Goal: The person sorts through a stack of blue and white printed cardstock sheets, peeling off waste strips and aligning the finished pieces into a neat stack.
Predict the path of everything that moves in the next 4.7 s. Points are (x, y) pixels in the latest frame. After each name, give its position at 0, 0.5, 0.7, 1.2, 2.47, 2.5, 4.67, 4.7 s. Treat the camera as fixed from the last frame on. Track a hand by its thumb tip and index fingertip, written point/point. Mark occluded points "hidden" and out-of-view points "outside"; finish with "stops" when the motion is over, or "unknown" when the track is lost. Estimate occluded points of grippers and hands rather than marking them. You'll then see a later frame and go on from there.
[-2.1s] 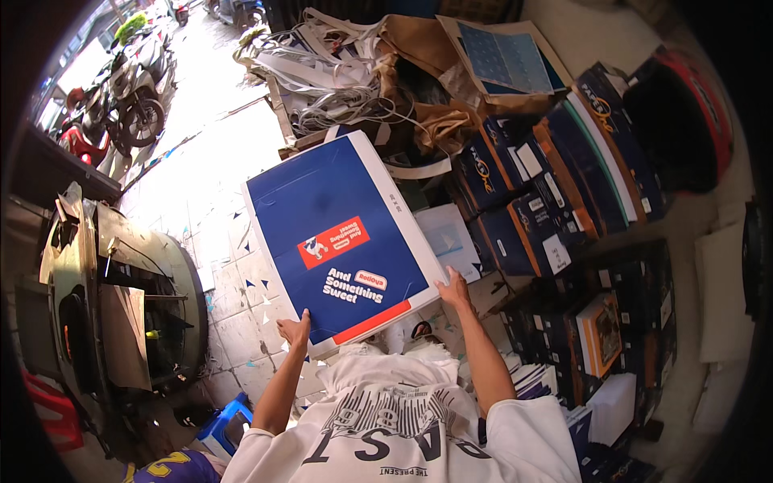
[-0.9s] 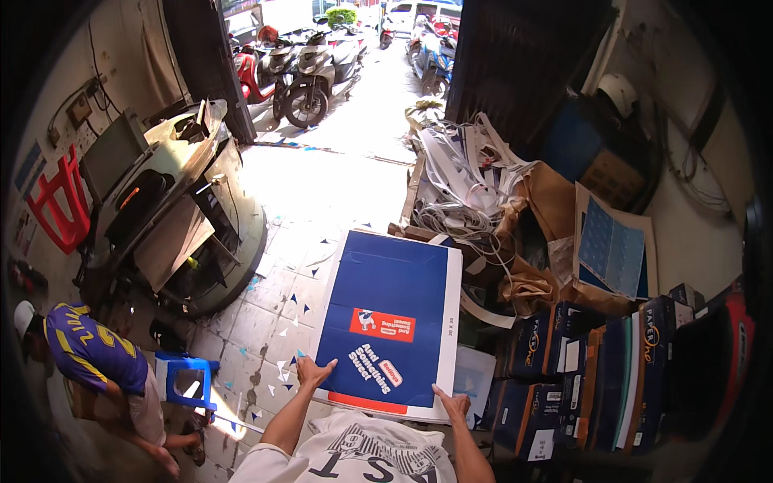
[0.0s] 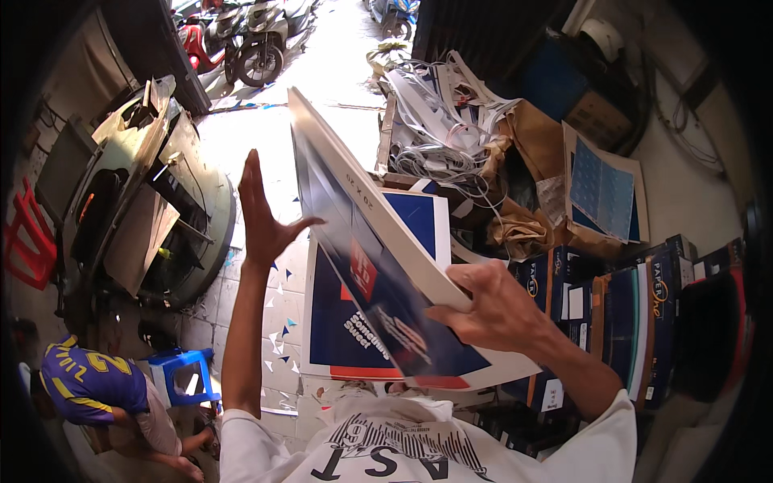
bundle of blue and white printed cardstock sheets: (374, 260) (368, 273) (374, 284) (387, 285) (420, 213) (418, 210) (385, 238) (379, 248)
left hand: (318, 218)/(248, 158) (194, 219)/(199, 203) (193, 244)/(199, 233) (211, 250)/(210, 225) (310, 219)/(282, 207) (299, 217)/(276, 212) (249, 261)/(240, 246) (244, 266)/(239, 252)
right hand: (437, 310)/(442, 296) (484, 304)/(490, 291) (499, 312)/(513, 297) (493, 295)/(509, 267) (488, 281)/(482, 288) (489, 272)/(484, 291) (500, 275)/(520, 248) (491, 279)/(510, 253)

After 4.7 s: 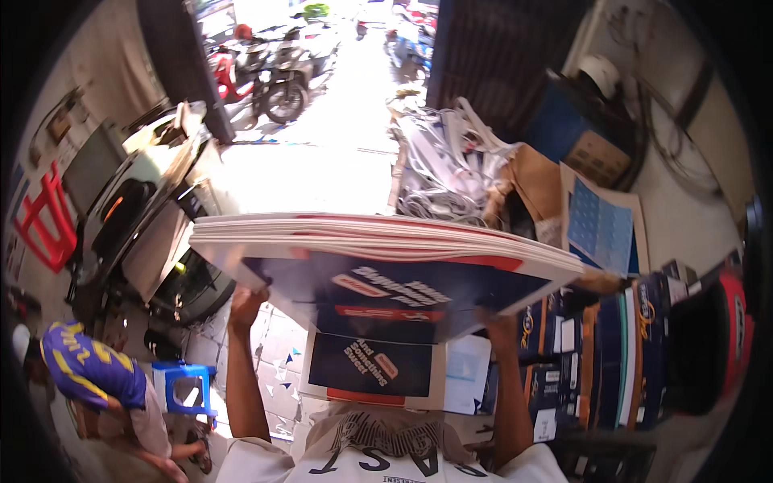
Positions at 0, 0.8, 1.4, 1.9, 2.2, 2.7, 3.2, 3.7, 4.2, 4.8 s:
bundle of blue and white printed cardstock sheets: (384, 278) (353, 291) (334, 289) (334, 284) (354, 291) (372, 285) (416, 286) (420, 296) (419, 338) (355, 269)
left hand: (264, 281)/(261, 268) (247, 248)/(245, 219) (265, 235)/(264, 223) (268, 236)/(280, 216) (287, 226)/(294, 223) (383, 262)/(348, 195) (405, 278)/(408, 233) (413, 286)/(419, 227) (420, 346)/(430, 336) (249, 248)/(218, 217)
right hand: (484, 312)/(503, 289) (351, 244)/(354, 226) (271, 223)/(315, 201) (275, 202)/(315, 205) (297, 203)/(354, 214) (324, 175)/(378, 208) (474, 226)/(476, 225) (548, 226)/(535, 227) (511, 245)/(503, 250) (467, 290)/(487, 276)

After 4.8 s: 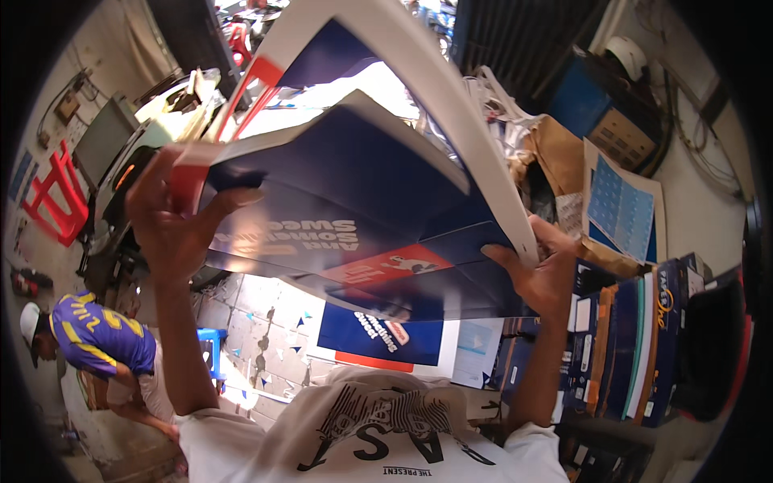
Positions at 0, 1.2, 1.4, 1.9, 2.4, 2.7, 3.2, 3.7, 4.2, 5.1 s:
bundle of blue and white printed cardstock sheets: (362, 217) (363, 288) (355, 290) (365, 294) (365, 295) (382, 292) (394, 280) (404, 276) (409, 277) (396, 285)
left hand: (247, 194)/(215, 162) (311, 303)/(316, 290) (311, 293)/(317, 284) (330, 308)/(330, 293) (327, 303)/(326, 300) (358, 293)/(350, 270) (372, 277)/(377, 254) (375, 282)/(386, 260) (372, 284)/(385, 262) (377, 298)/(373, 266)
right hand: (483, 249)/(504, 236) (345, 238)/(375, 235) (334, 250)/(357, 239) (352, 226)/(356, 222) (338, 225)/(365, 216) (357, 218)/(384, 217) (376, 216)/(406, 236) (379, 230)/(411, 235) (404, 233)/(410, 227) (392, 258)/(418, 257)

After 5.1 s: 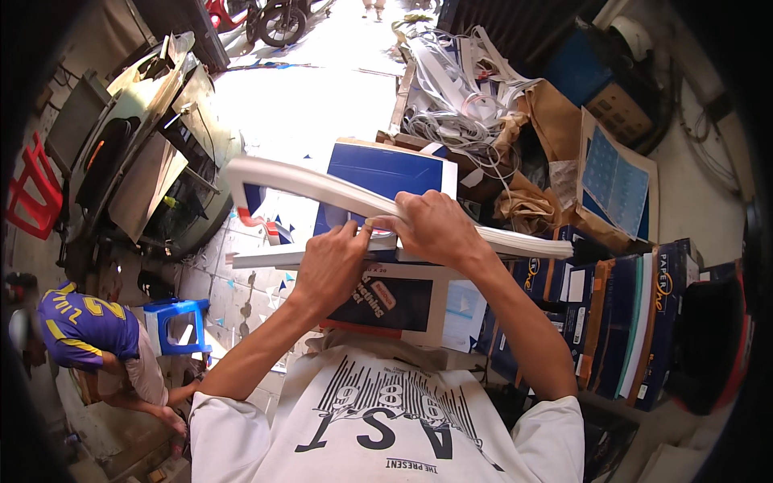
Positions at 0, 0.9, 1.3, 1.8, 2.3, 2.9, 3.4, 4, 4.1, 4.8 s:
bundle of blue and white printed cardstock sheets: (386, 250) (393, 271) (385, 255) (374, 262) (381, 262) (389, 249) (412, 267) (427, 264) (422, 267) (361, 296)
left hand: (366, 264)/(361, 229) (353, 281)/(363, 263) (354, 268)/(358, 253) (351, 279)/(360, 269) (367, 275)/(362, 259) (371, 256)/(370, 241) (372, 278)/(380, 257) (378, 262)/(380, 247) (383, 271)/(383, 247) (518, 303)/(502, 284)
right hand: (382, 221)/(411, 219) (382, 220)/(417, 236) (371, 219)/(407, 228) (388, 194)/(423, 200) (416, 304)/(417, 231) (442, 263)/(471, 253) (457, 259)/(469, 252) (536, 269)/(523, 246) (536, 264)/(519, 262) (506, 305)/(503, 296)

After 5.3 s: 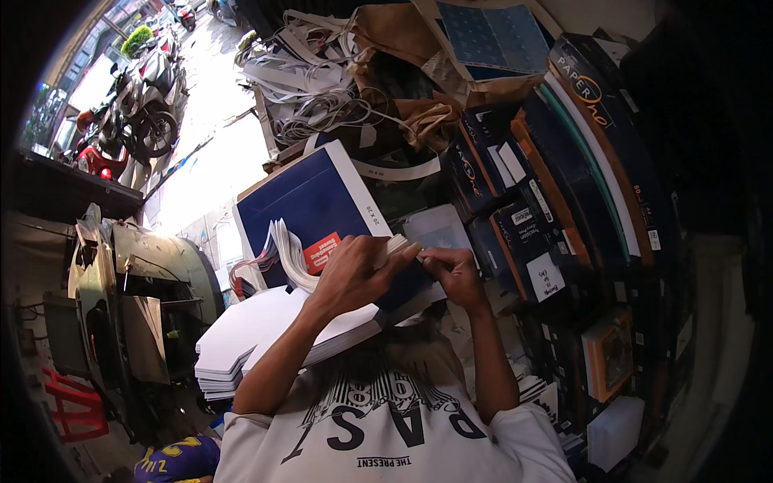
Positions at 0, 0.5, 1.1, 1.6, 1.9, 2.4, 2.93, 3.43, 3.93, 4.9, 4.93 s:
bundle of blue and white printed cardstock sheets: (308, 324) (327, 305) (327, 301) (328, 292) (314, 294) (310, 293) (317, 287) (300, 278) (300, 295) (308, 272) (306, 272)
left hand: (414, 253)/(388, 260) (431, 253)/(401, 249) (419, 252)/(394, 240) (433, 233)/(414, 217) (428, 223)/(411, 214) (433, 206)/(407, 215) (429, 207)/(405, 215) (393, 216)/(363, 238) (382, 213)/(369, 240) (403, 176)/(381, 200) (403, 176)/(380, 200)
right hand: (422, 257)/(416, 255) (430, 263)/(423, 259) (429, 236)/(443, 232) (403, 259)/(417, 227) (408, 253)/(418, 230) (404, 252)/(415, 231) (406, 255)/(419, 233) (395, 243)/(411, 228) (402, 224)/(414, 227) (389, 254)/(410, 245) (389, 256)/(409, 247)

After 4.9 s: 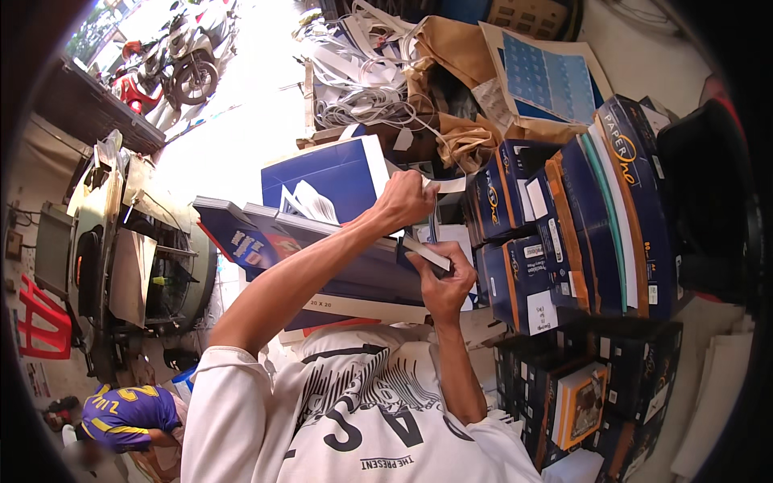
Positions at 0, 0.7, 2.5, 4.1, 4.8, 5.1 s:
bundle of blue and white printed cardstock sheets: (324, 250) (308, 267) (262, 284) (302, 307) (296, 314) (291, 306)
left hand: (438, 186)/(410, 202) (414, 247)/(369, 255) (351, 327)/(352, 305) (356, 350)/(375, 331) (348, 349)/(354, 347) (343, 341)/(341, 343)
right hand: (408, 255)/(430, 251) (412, 271)/(436, 267) (435, 390)/(387, 302) (413, 339)/(414, 319) (415, 344)/(424, 333) (410, 342)/(418, 333)

